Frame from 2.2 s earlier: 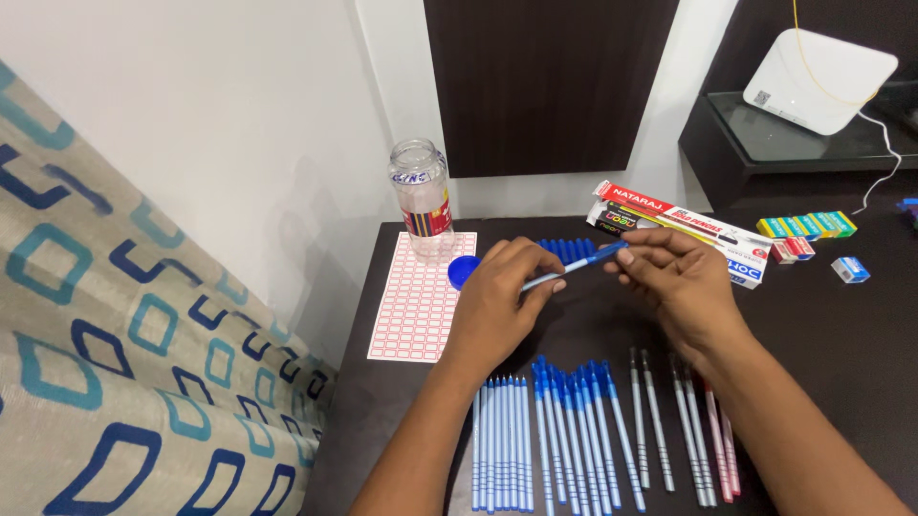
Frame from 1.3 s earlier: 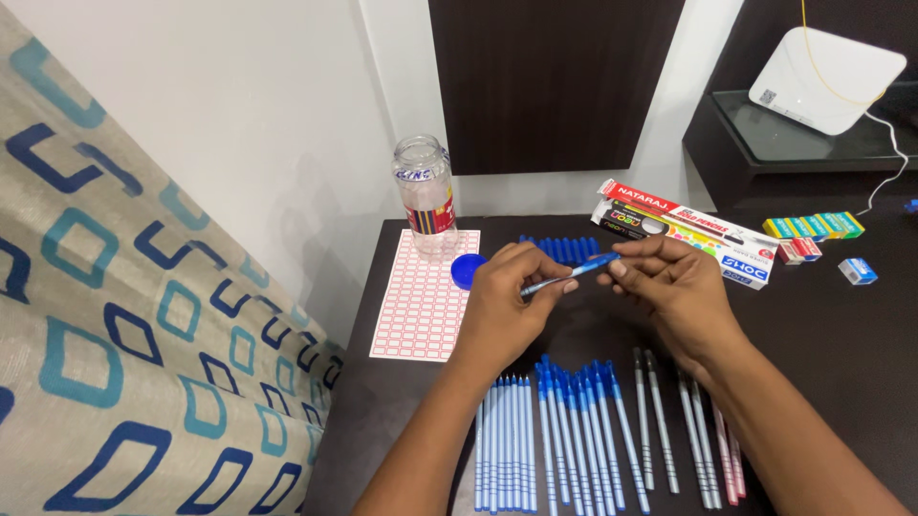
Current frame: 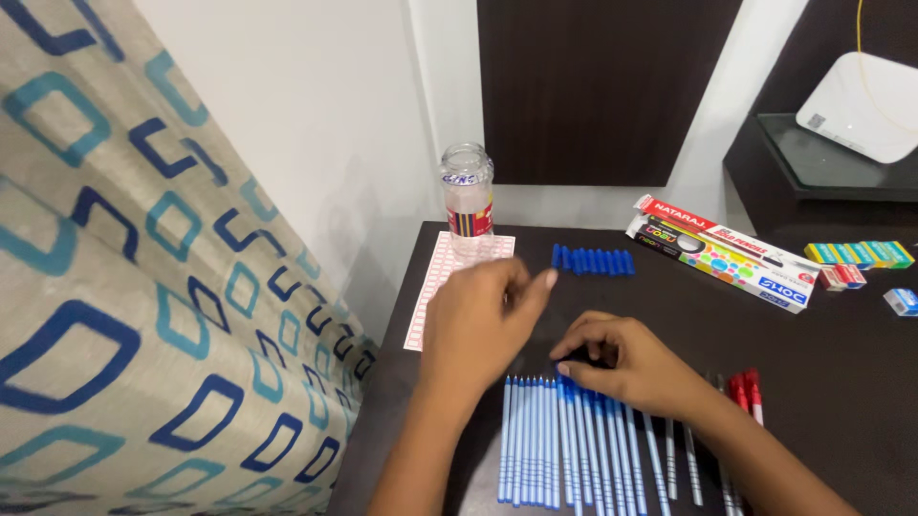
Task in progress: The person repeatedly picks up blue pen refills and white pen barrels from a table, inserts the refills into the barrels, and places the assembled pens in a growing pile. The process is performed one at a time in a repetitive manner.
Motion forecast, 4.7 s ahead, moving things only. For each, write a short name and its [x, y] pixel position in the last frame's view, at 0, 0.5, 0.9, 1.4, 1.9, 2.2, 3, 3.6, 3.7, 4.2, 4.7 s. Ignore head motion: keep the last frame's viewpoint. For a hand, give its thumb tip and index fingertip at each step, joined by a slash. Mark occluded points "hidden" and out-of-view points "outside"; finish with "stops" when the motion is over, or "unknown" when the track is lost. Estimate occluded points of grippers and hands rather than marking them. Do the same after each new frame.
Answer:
light blue pen: [505, 439] [505, 439] [489, 439] [487, 435] [484, 375] [546, 263] [575, 282] [586, 279] [584, 280] [586, 280] [586, 290]
blue pen cap: [628, 262] [628, 262] [628, 262] [628, 262] [628, 262] [637, 258] [652, 261] [638, 265] [638, 264] [635, 268] [621, 278]
left hand: [550, 279]/[518, 305] [500, 435]/[471, 426] [493, 428]/[461, 424] [486, 409]/[460, 414] [491, 381]/[470, 384] [553, 273]/[537, 273] [590, 285]/[580, 273] [591, 283]/[585, 273] [593, 281]/[587, 272] [594, 283]/[590, 272] [601, 291]/[587, 286]
right hand: [566, 373]/[556, 365] [600, 315]/[595, 307] [631, 297]/[625, 291] [635, 292]/[628, 287] [640, 300]/[645, 262] [639, 293]/[641, 271] [671, 264]/[664, 249] [662, 268]/[651, 254] [663, 266]/[650, 252] [661, 267]/[647, 254] [648, 276]/[634, 265]

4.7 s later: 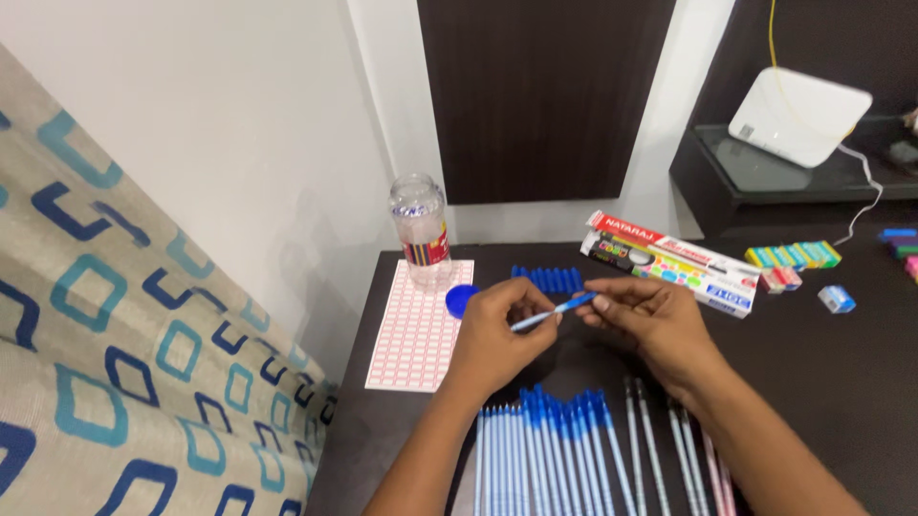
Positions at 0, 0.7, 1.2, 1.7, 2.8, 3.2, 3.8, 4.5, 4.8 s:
light blue pen: [545, 315] [570, 315] [603, 405] [607, 434] stops
blue pen cap: [578, 301] [585, 300] [591, 357] [594, 390] stops
light blue pen: [479, 464] [479, 464] [479, 464] [479, 464] [449, 463] [449, 406] [520, 320] [531, 319] [531, 318]
blue pen cap: [575, 278] [575, 278] [575, 278] [575, 278] [575, 278] [576, 276] [604, 308] [599, 288] [596, 285]
left hand: [556, 320]/[542, 315] [571, 322]/[558, 321] [548, 301]/[538, 317] [533, 300]/[518, 316] [458, 456]/[422, 457] [472, 408]/[446, 402] [531, 323]/[514, 315] [543, 321]/[532, 310] [545, 322]/[535, 311]
right hand: [602, 300]/[588, 288] [600, 295]/[586, 281] [586, 343]/[579, 335] [580, 372]/[583, 368] [605, 316]/[605, 307] [594, 329]/[580, 286] [613, 320]/[618, 309] [620, 287]/[612, 274] [619, 285]/[609, 273]

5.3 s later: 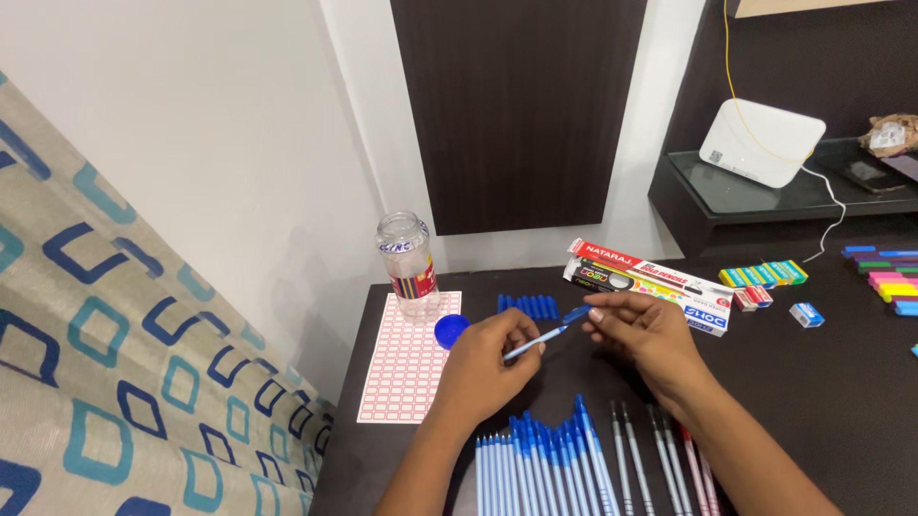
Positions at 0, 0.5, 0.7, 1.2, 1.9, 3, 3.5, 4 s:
light blue pen: [534, 343] [537, 339] [537, 338] [534, 333] [534, 335] [606, 447] stops
blue pen cap: [575, 315] [575, 317] [570, 319] [562, 324] [563, 325] [593, 398] stops
left hand: [538, 351]/[530, 342] [540, 348]/[532, 338] [541, 345]/[533, 335] [535, 341]/[526, 332] [541, 343]/[536, 315] [522, 317]/[516, 321] [490, 390]/[467, 396] [466, 484]/[431, 488]
right hand: [596, 316]/[586, 303] [596, 315]/[584, 303] [591, 319]/[581, 309] [588, 329]/[581, 313] [585, 329]/[577, 314] [576, 382]/[584, 380] [576, 372]/[597, 386] [583, 345]/[585, 334]

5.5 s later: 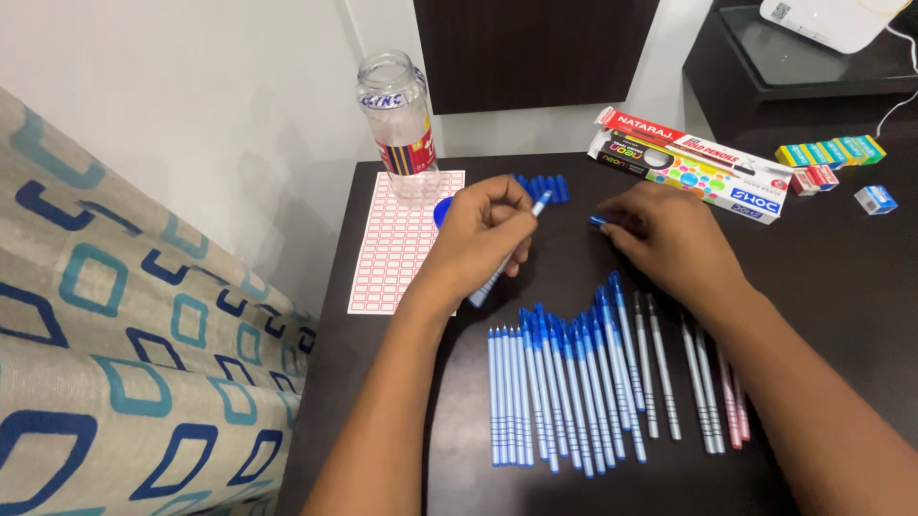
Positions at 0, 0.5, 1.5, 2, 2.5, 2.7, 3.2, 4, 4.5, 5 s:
light blue pen: [509, 249] [537, 219] [554, 210] [552, 212] [551, 219] [549, 219] [570, 230] [523, 281] [444, 423] [455, 406]
blue pen cap: [598, 222] [609, 193] [601, 195] [598, 199] [588, 208] [582, 211] [587, 213] [516, 227] hidden hidden
left hand: [532, 219]/[527, 220] [558, 221]/[545, 207] [547, 222]/[536, 208] [549, 222]/[535, 211] [554, 224]/[540, 214] [556, 226]/[544, 215] [586, 233]/[560, 226] [541, 252]/[507, 237] [465, 392]/[440, 377] [480, 390]/[449, 385]
right hand: [606, 233]/[603, 210] [628, 193]/[624, 175] [620, 200]/[619, 186] [618, 203]/[619, 191] [609, 216]/[608, 202] [604, 219]/[606, 207] [610, 210]/[599, 191] [595, 222]/[580, 212] [604, 217]/[592, 209] [597, 317]/[599, 265]

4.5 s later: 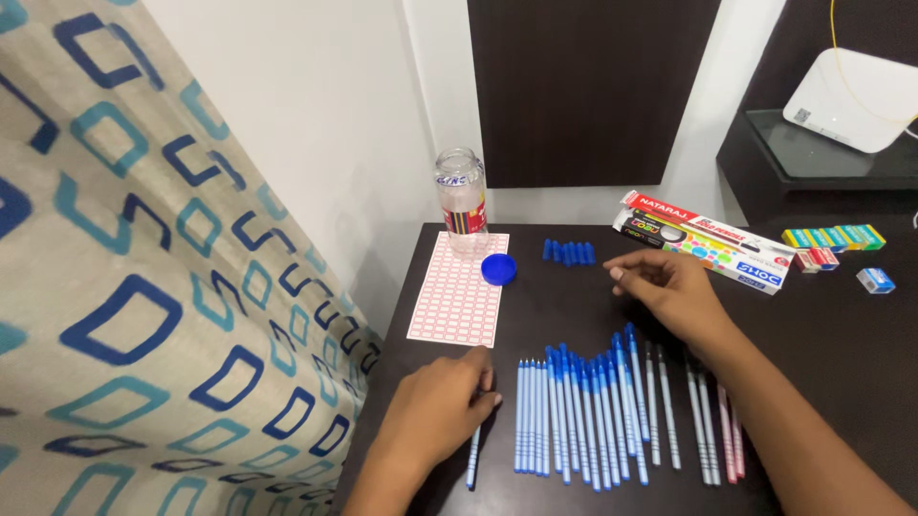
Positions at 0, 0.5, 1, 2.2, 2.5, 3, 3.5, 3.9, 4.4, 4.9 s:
light blue pen: [519, 416] [519, 416] [519, 416] [517, 263] [512, 252] [525, 252] [552, 267] [575, 289] [577, 284] [586, 290]
blue pen cap: [590, 254] [590, 254] [590, 254] [590, 254] [590, 254] [617, 271] [661, 303] [666, 272] [640, 281] [626, 287]
left hand: [496, 400]/[477, 387] [508, 400]/[484, 394] [520, 405]/[491, 402] [506, 243]/[516, 251] [507, 246]/[517, 246] [520, 248]/[529, 250] [555, 265]/[556, 269] [582, 289]/[577, 283] [580, 287]/[576, 278] [585, 293]/[583, 280]
right hand: [617, 275]/[608, 269] [607, 354]/[613, 314] [610, 365]/[612, 316] [615, 291]/[620, 277] [612, 279]/[613, 243] [616, 267]/[619, 246] [659, 307]/[655, 282] [688, 270]/[685, 256] [661, 283]/[659, 268] [650, 290]/[647, 277]

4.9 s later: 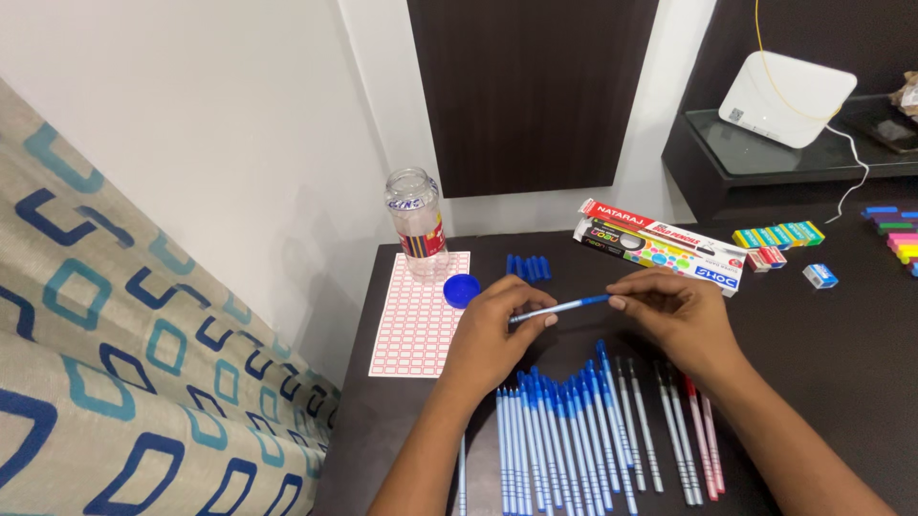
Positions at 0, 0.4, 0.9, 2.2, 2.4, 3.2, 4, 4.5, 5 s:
light blue pen: [554, 310] [552, 311] [548, 318] [475, 465] [476, 465] hidden [480, 456] stops
blue pen cap: [592, 300] [590, 303] [583, 311] [473, 403] [474, 404] hidden [478, 404] stops
light blue pen: [502, 451] [502, 451] [502, 451] [502, 451] [502, 451] [492, 411] [478, 265] [471, 275] [534, 295]
blue pen cap: [545, 268] [545, 268] [545, 268] [545, 268] [545, 268] [545, 268] [545, 268] [586, 280] [631, 293]
left hand: [553, 320]/[550, 305] [551, 324]/[547, 307] [553, 327]/[550, 314] [491, 449]/[480, 432] [502, 452]/[482, 438] [504, 429]/[481, 425] [489, 260]/[505, 278] [487, 265]/[494, 284] [544, 292]/[535, 300]
right hand: [617, 307]/[613, 293] [615, 308]/[611, 293] [611, 317]/[604, 305] [617, 306]/[612, 293] [615, 306]/[612, 294] [616, 302]/[612, 289] [596, 287]/[590, 275] [581, 297]/[582, 286] [641, 297]/[632, 275]

